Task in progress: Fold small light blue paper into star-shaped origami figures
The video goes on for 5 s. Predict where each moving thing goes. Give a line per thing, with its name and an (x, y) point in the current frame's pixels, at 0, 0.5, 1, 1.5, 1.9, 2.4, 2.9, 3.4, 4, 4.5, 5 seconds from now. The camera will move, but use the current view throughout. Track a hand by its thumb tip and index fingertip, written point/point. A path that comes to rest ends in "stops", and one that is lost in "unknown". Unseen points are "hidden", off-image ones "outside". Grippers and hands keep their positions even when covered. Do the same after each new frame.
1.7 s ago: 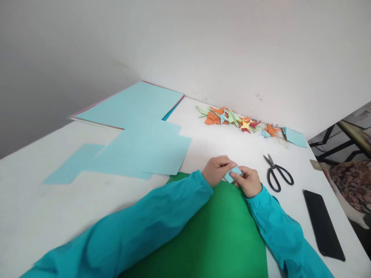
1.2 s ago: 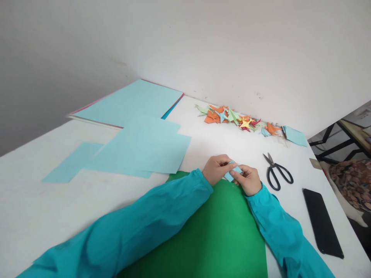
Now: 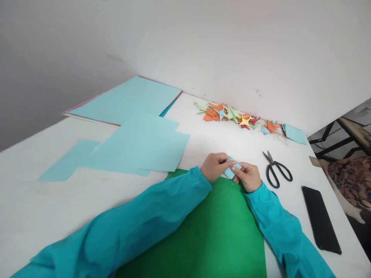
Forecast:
left hand: (235, 162)/(234, 167) (236, 163)/(232, 169) (236, 159)/(230, 169) (237, 164)/(231, 170) (237, 166)/(230, 171) (238, 163)/(228, 171) (235, 158)/(225, 169) (236, 166)/(230, 173) stops
right hand: (231, 168)/(230, 170) (230, 169)/(231, 171) (229, 170)/(232, 173) (229, 170)/(232, 174) (230, 171)/(234, 175) (231, 171)/(236, 176) (229, 171)/(236, 182) (236, 166)/(236, 168) (234, 165)/(237, 171) (241, 160)/(239, 169) (243, 159)/(242, 169)

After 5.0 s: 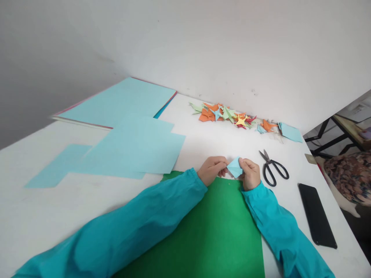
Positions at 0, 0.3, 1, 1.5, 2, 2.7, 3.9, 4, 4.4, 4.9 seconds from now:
small light blue folded origami paper: (235, 168) (235, 168) (237, 169) (235, 171) (236, 171) (228, 173) (228, 176) (228, 176) (226, 169) (229, 166)
left hand: (227, 165)/(228, 172) (226, 168)/(228, 173) (233, 168)/(226, 176) (235, 169)/(225, 176) (236, 171)/(234, 178) (234, 164)/(228, 170) (233, 165)/(229, 170) (233, 164)/(228, 170) (229, 158)/(225, 163) (233, 168)/(231, 170)
right hand: (240, 159)/(239, 169) (240, 159)/(240, 168) (234, 162)/(235, 169) (237, 161)/(235, 172) (239, 160)/(237, 171) (229, 170)/(229, 177) (231, 168)/(229, 176) (231, 168)/(228, 176) (231, 171)/(227, 171) (235, 164)/(234, 159)

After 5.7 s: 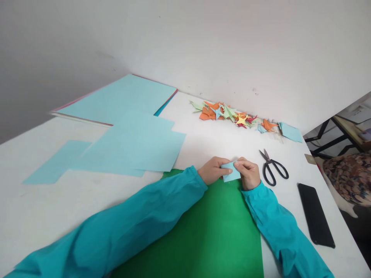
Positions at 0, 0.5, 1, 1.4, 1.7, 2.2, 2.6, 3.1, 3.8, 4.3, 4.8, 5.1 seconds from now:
small light blue folded origami paper: (231, 171) (230, 168) (227, 167) (226, 167) (230, 161) (232, 161) (233, 158) (229, 169) stops
left hand: (234, 172)/(232, 174) (235, 167)/(229, 168) (234, 162)/(228, 168) (231, 157)/(225, 168) (236, 164)/(229, 165) (234, 159)/(227, 168) (229, 151)/(228, 163) (232, 168)/(228, 169) (231, 163)/(231, 159) (230, 163)/(231, 160) (231, 165)/(232, 164) (231, 161)/(231, 165)
right hand: (234, 164)/(234, 166) (236, 161)/(237, 167) (232, 164)/(232, 173) (232, 164)/(232, 173) (237, 159)/(234, 169) (234, 163)/(232, 174) (235, 163)/(234, 180) (233, 163)/(235, 164) (233, 164)/(233, 159) stops

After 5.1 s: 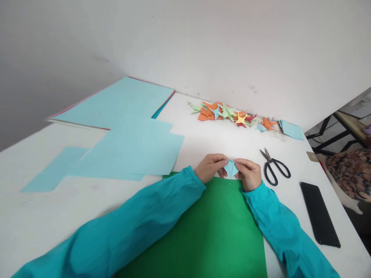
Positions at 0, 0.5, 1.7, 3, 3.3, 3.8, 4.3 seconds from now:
small light blue folded origami paper: (231, 168) (231, 168) (231, 172) (230, 174) (228, 175) (230, 177) (232, 177)
left hand: (231, 162)/(231, 166) (235, 164)/(232, 166) (235, 167)/(229, 171) (235, 174)/(231, 176) (234, 176)/(227, 176) (236, 175)/(228, 177) (235, 171)/(230, 177)
right hand: (234, 163)/(234, 161) (235, 164)/(234, 158) (235, 161)/(233, 168) (233, 164)/(233, 171) stops

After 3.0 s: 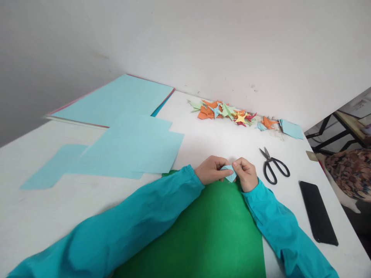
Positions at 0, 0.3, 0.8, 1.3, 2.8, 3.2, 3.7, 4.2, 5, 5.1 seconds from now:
small light blue folded origami paper: (230, 173) (228, 174) (230, 176) (231, 176) (234, 164) (231, 164) (235, 156) (227, 157) (232, 161) (232, 161)
left hand: (235, 173)/(230, 175) (234, 174)/(227, 175) (235, 174)/(228, 175) (235, 170)/(229, 176) (233, 167)/(236, 157) (230, 157)/(230, 160) (233, 162)/(225, 162) (227, 158)/(227, 157) (233, 164)/(235, 157) (233, 164)/(234, 157)
right hand: (233, 162)/(233, 170) (231, 164)/(232, 172) (230, 165)/(232, 173) (232, 164)/(233, 173) (239, 158)/(234, 165) (231, 164)/(231, 167) (239, 159)/(234, 159) (233, 164)/(236, 152) (234, 161)/(236, 160) (232, 163)/(234, 160)

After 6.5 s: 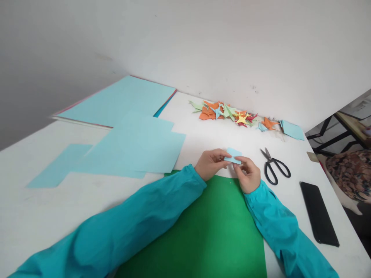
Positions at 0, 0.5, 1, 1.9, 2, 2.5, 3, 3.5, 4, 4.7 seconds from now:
left hand: (233, 164)/(232, 158) (233, 164)/(231, 160) (233, 165)/(231, 161) (233, 162)/(225, 156) (234, 162)/(225, 157) (234, 164)/(227, 160) (234, 163)/(228, 160) (236, 166)/(232, 173) (235, 166)/(235, 171) (235, 167)/(230, 174)
right hand: (234, 165)/(234, 158) (232, 166)/(235, 161) (236, 161)/(238, 161) (236, 161)/(239, 162) (235, 161)/(239, 162) (236, 160)/(241, 162) stops

